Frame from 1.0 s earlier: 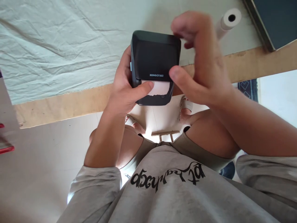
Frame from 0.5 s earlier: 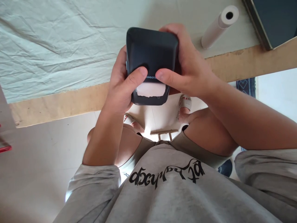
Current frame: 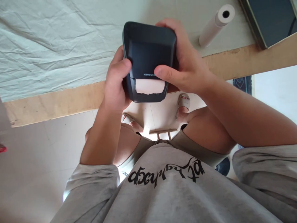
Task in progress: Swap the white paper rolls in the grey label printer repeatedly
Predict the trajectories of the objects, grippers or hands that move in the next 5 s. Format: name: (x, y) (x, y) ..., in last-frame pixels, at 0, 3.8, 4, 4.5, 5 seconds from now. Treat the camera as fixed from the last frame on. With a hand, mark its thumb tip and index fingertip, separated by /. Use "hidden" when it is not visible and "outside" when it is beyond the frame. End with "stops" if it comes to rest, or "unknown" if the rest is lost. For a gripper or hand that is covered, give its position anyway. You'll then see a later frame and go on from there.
grey label printer: (149, 63) (145, 60) (146, 60) (145, 60) (143, 62)
thick white paper roll with small core: (216, 25) (216, 25) (217, 25) (220, 23) (153, 41)
left hand: (127, 50)/(142, 48) (113, 36)/(144, 54) (110, 35)/(145, 54) (112, 37)/(145, 51) (109, 36)/(139, 58)
right hand: (158, 74)/(154, 30) (216, 41)/outside (206, 45)/(208, 7) (211, 41)/outside (157, 55)/(154, 29)

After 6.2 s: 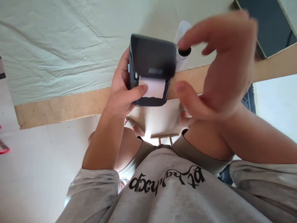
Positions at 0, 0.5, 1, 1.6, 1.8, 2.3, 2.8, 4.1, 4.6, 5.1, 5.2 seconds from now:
grey label printer: (151, 69) (150, 70) (147, 71) (149, 71) (150, 70) (150, 70) (150, 69) (150, 69) (144, 71) (149, 73) (149, 73)
thick white paper roll with small core: (152, 85) hidden hidden hidden hidden hidden hidden (151, 73) (167, 63) (232, 31) (228, 33)
left hand: (147, 89)/(139, 46) (147, 70)/(147, 60) (145, 70)/(145, 60) (128, 60)/(145, 58) (136, 63)/(148, 59) (129, 59)/(138, 68) (136, 69)/(134, 74) (135, 59)/(149, 59) (129, 57)/(140, 61) (134, 57)/(141, 66) (135, 57)/(141, 67)
right hand: (178, 79)/(180, 44) (176, 94)/(165, 79) (183, 89)/(161, 73) (183, 88)/(169, 77) (180, 84)/(173, 74) (171, 85)/(171, 92) (171, 85)/(170, 92) (165, 66)/(164, 62) (175, 71)/(169, 34) (208, 46)/(216, 37) (205, 50)/(215, 33)

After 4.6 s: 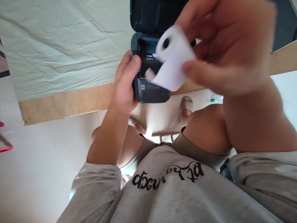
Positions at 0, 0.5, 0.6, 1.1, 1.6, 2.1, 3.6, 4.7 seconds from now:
grey label printer: (149, 65) (154, 67) (154, 67) (154, 65) (153, 66) (154, 65) (154, 61) (155, 58)
thick white paper roll with small core: (174, 56) (239, 25) (234, 27) (223, 31) (227, 23) stops
thin white paper roll with wide black core: (186, 51) (186, 51) (186, 51) (186, 51) (185, 54) (190, 56) hidden (157, 68)
left hand: (135, 50)/(145, 55) (140, 51)/(146, 60) (140, 51)/(146, 61) (140, 50)/(148, 59) (139, 49)/(147, 60) (140, 50)/(148, 57) (140, 49)/(148, 54) (155, 78)/(145, 40)
right hand: (182, 64)/(176, 25) (214, 40)/(221, 31) (210, 45)/(221, 27) (217, 44)/(230, 7) (187, 69)/(184, 51) (189, 69)/(182, 54) unknown

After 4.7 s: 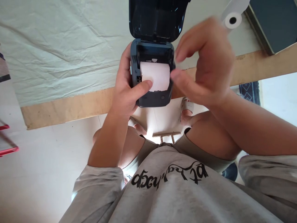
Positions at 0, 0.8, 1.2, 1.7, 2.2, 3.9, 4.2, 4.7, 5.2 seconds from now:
grey label printer: (152, 65) (153, 73) (154, 73) (153, 73) (153, 71) (156, 67) (155, 69) (150, 73) (152, 71)
thin white paper roll with wide black core: (155, 74) hidden hidden hidden hidden (157, 70) (155, 73) (165, 72) (199, 39)
left hand: (152, 85)/(142, 47) (151, 76)/(142, 53) (150, 78)/(143, 52) (146, 77)/(144, 52) (126, 55)/(150, 53) (142, 60)/(149, 52) (141, 60)/(153, 53) (138, 61)/(150, 51) (130, 54)/(146, 54)
right hand: (174, 78)/(175, 64) (165, 84)/(162, 40) (164, 87)/(161, 44) (164, 85)/(158, 46) (164, 81)/(161, 44) (187, 34)/(179, 23) (164, 67)/(162, 64) (173, 79)/(167, 53) (179, 58)/(187, 50)

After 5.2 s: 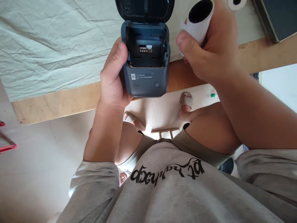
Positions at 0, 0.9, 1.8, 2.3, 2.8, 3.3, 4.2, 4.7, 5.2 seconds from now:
thick white paper roll with small core: (234, 5) (234, 5) (218, 21) (215, 24) (218, 23) (178, 11) (140, 63) (148, 64) hidden
thin white paper roll with wide black core: (198, 22) (184, 42) (184, 42) (184, 42) (184, 42) (184, 42) (184, 42) (184, 42) hidden
left hand: (120, 37)/(138, 36) (130, 46)/(138, 36) (131, 47)/(138, 32) (128, 47)/(138, 34) (130, 47)/(138, 35) (130, 47)/(137, 32) (131, 56)/(137, 36) (146, 84)/(133, 31) (143, 72)/(142, 45)
right hand: (176, 43)/(184, 35) (228, 14)/outside (207, 42)/(210, 18) (204, 46)/(208, 16) (210, 43)/(210, 16) (183, 42)/(180, 3) (159, 72)/(159, 76) (187, 38)/outside (158, 68)/(154, 54)

